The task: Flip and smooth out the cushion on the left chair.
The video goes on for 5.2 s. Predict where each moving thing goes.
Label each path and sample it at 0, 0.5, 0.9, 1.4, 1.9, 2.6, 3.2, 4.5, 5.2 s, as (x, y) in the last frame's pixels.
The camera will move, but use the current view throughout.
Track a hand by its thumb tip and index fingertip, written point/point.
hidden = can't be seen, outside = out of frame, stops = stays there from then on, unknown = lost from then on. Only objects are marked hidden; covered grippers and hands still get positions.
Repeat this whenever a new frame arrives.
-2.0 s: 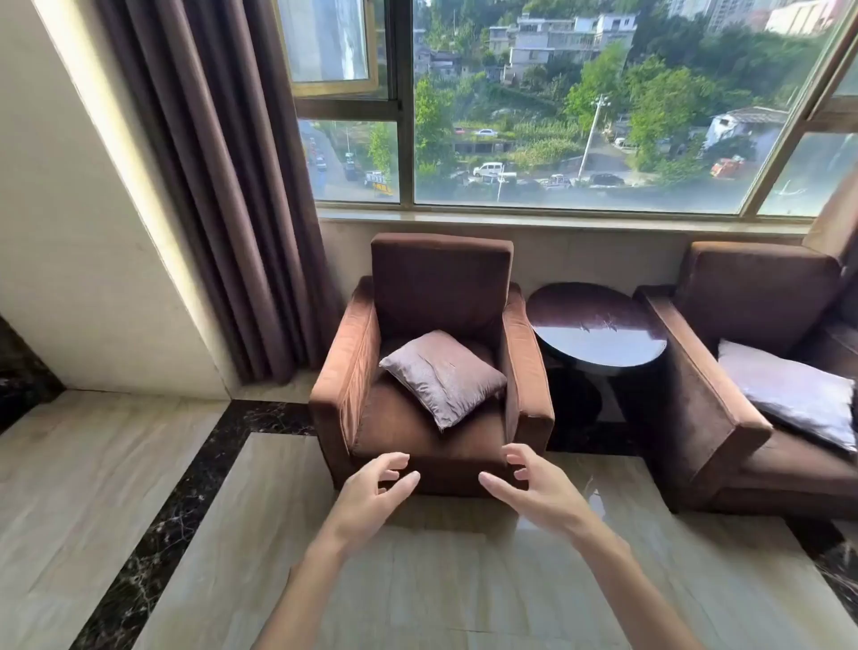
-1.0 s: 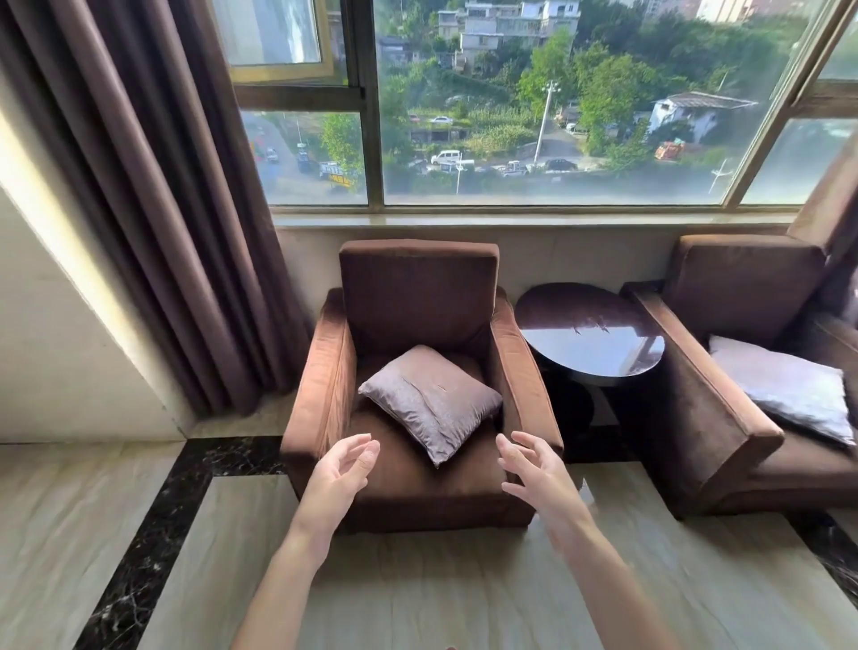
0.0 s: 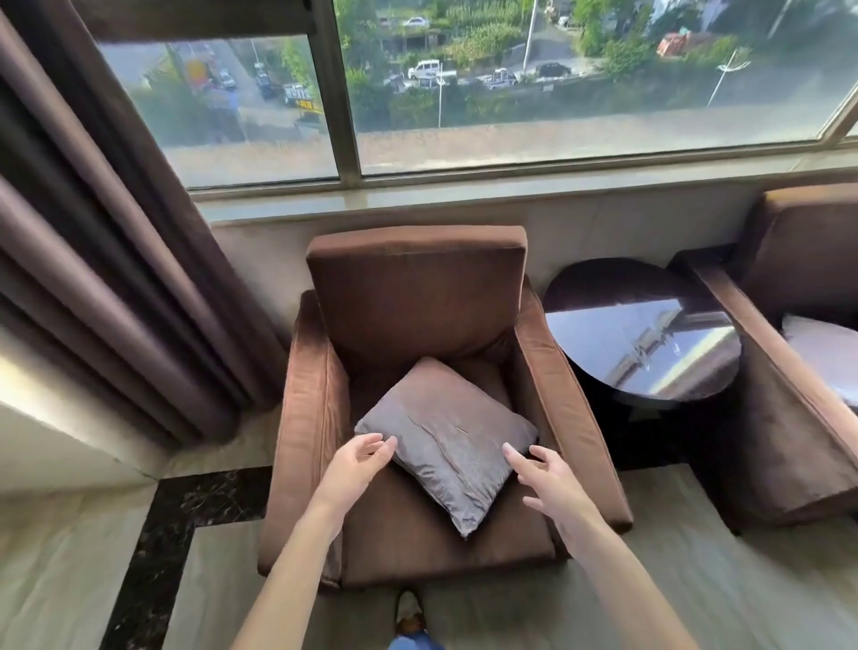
gray velvet cushion with a small tear: (448, 437) (448, 437) (448, 437) (453, 433) (453, 437) (431, 366) (432, 358) (424, 345) (415, 346)
left hand: (395, 442)/(387, 436) (403, 389)/(394, 394) (419, 393)/(408, 398) (419, 387)/(395, 384) (419, 394)/(398, 394) (389, 375)/(362, 370) (387, 372)/(356, 368) (354, 324)/(350, 326) (340, 354)/(344, 360)
right hand: (502, 449)/(527, 446) (490, 406)/(515, 424) (482, 419)/(505, 438) (474, 433)/(512, 457) (470, 447)/(507, 466) (461, 369)/(487, 363) (468, 345)/(487, 346) (491, 312)/(492, 315) (411, 318)/(410, 312)

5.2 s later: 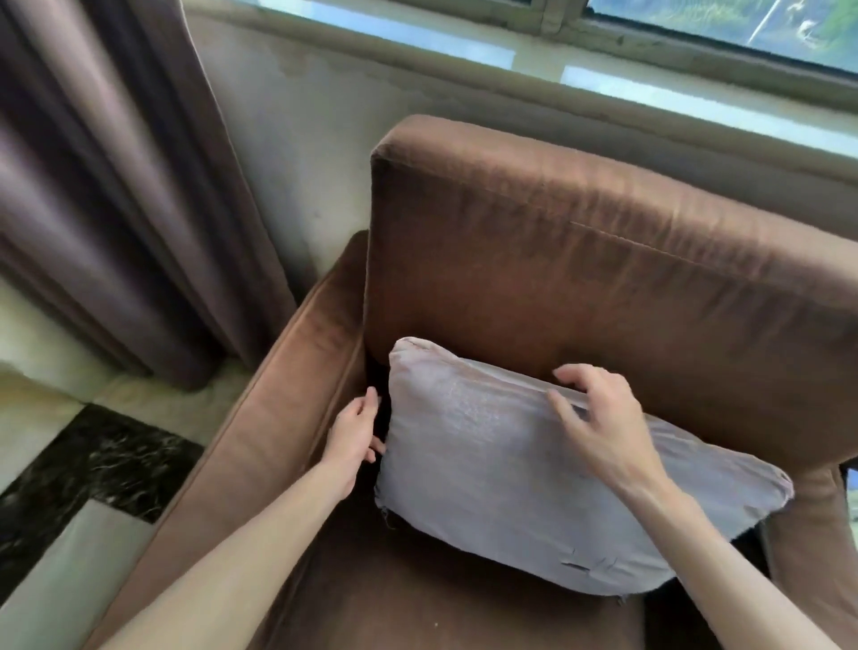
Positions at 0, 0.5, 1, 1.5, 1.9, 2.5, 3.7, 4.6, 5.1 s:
gray velvet cushion with a small tear: (543, 476) (524, 471) (540, 469) (553, 465) (547, 470) (590, 485) (590, 485) (557, 484) (554, 471)
left hand: (373, 388)/(377, 395) (361, 447)/(400, 472) (364, 461)/(389, 501) (392, 375)/(406, 372) (425, 344)/(429, 338) (667, 428)/(661, 410) (575, 477)/(572, 439) (489, 434)/(495, 390) (510, 453)/(529, 421)
right hand: (560, 403)/(562, 384) (398, 352)/(407, 364) (411, 339)/(414, 347) (543, 404)/(550, 385) (726, 472)/(731, 469) (725, 580)/(716, 552) (646, 516)/(660, 476) (638, 516)/(647, 459) (602, 486)/(622, 451)

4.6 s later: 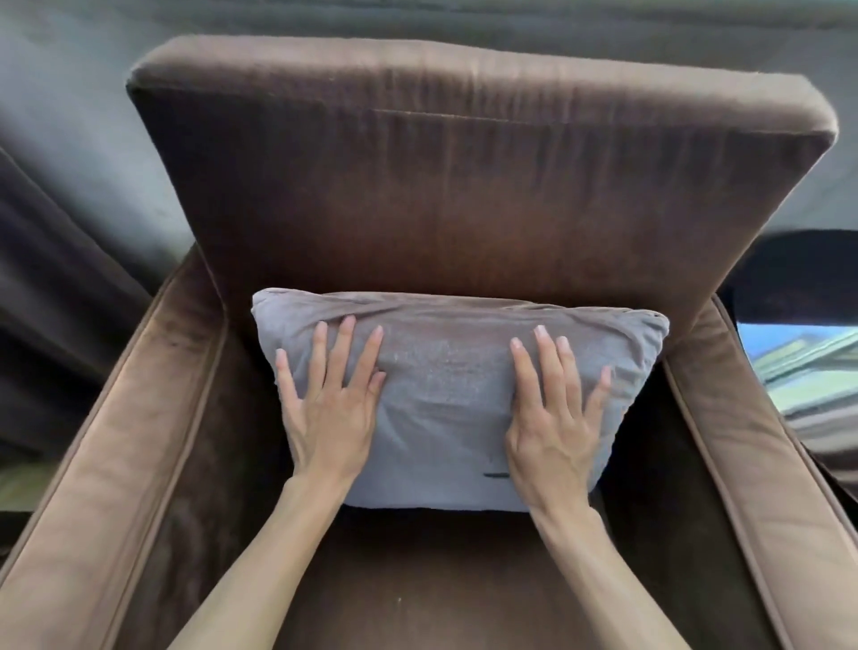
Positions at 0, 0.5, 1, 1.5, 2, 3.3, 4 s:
left hand: (374, 373)/(367, 327) (410, 390)/(417, 350) (446, 449)/(454, 406) (393, 452)/(410, 409) (421, 457)/(434, 441) (421, 543)/(439, 516) (332, 432)/(352, 409)
right hand: (539, 403)/(526, 341) (510, 393)/(517, 350) (462, 453)/(460, 411) (529, 468)/(533, 425) (431, 443)/(439, 446) (468, 562)/(455, 516) (549, 460)/(535, 432)

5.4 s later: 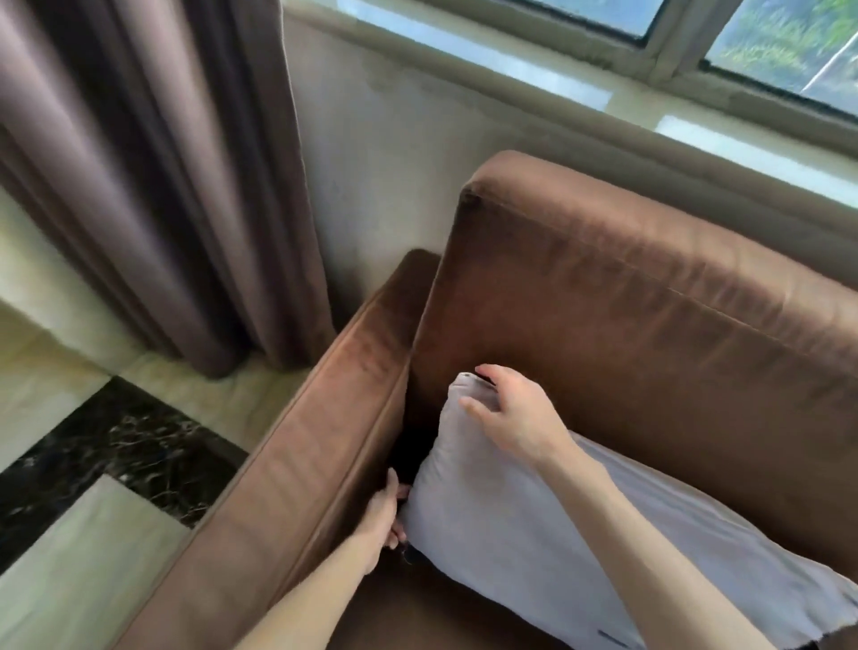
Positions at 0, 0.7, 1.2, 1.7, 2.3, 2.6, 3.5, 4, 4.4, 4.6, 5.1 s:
gray velvet cushion with a small tear: (590, 536) (595, 539) (594, 536) (608, 551) (552, 521) (555, 526) (611, 552) (605, 564) stops
left hand: (395, 470)/(414, 493) (396, 473)/(420, 521) (498, 386)/(505, 378) (487, 383)/(492, 388) (831, 606)/(810, 572) (825, 589)/(799, 564) (533, 410)/(546, 419) (598, 505)/(599, 455) (475, 428)/(458, 383) (532, 467)/(502, 407) unknown
right hand: (467, 401)/(474, 376) (485, 389)/(481, 392) (742, 565)/(756, 551) (812, 578)/(809, 573) outside outside (792, 560)/(795, 565) (643, 540)/(652, 502) outside outside unknown

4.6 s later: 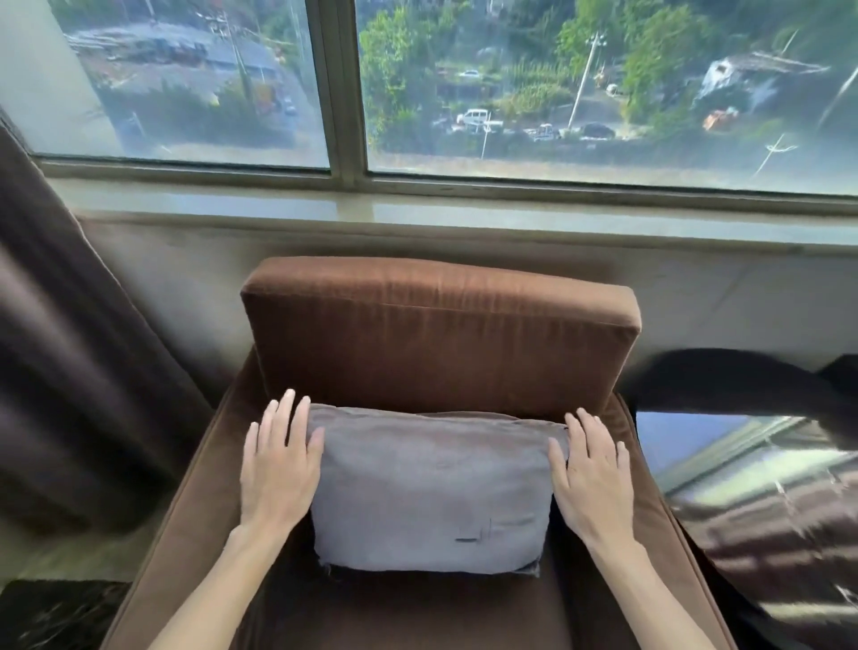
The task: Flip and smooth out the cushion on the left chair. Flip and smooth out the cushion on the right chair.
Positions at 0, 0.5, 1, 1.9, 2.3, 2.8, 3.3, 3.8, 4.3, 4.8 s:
left hand: (315, 435)/(300, 412) outside/(279, 630) unknown
right hand: (556, 445)/(571, 424) outside unknown

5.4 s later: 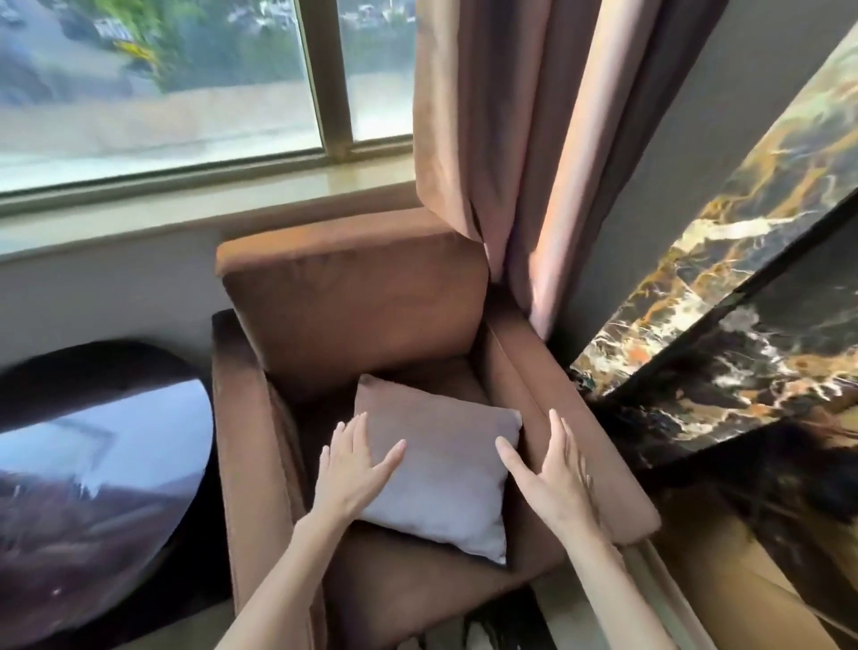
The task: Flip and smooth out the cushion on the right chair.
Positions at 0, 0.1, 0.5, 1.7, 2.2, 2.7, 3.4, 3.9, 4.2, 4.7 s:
plain gray velvet cushion: (432, 462) (432, 462) (432, 462) (428, 427) (400, 363) (399, 364) (397, 363) (390, 362) (380, 360) (375, 366)
left hand: (400, 443)/(361, 413) (401, 434)/(361, 414) (399, 423)/(367, 423) (380, 426)/(338, 425) (354, 386)/(316, 386) (355, 394)/(329, 379) (293, 363)/(296, 365) (286, 367)/(290, 365) (290, 407)/(306, 404) (303, 421)/(323, 419)
right hand: (503, 443)/(556, 409) (489, 432)/(537, 405) (466, 442)/(509, 427) (472, 419)/(492, 417) (450, 346)/(463, 340) (451, 349)/(466, 340) (478, 321)/(475, 319) (464, 325)/(460, 314) (340, 345)/(338, 336) (289, 371)/(294, 370)

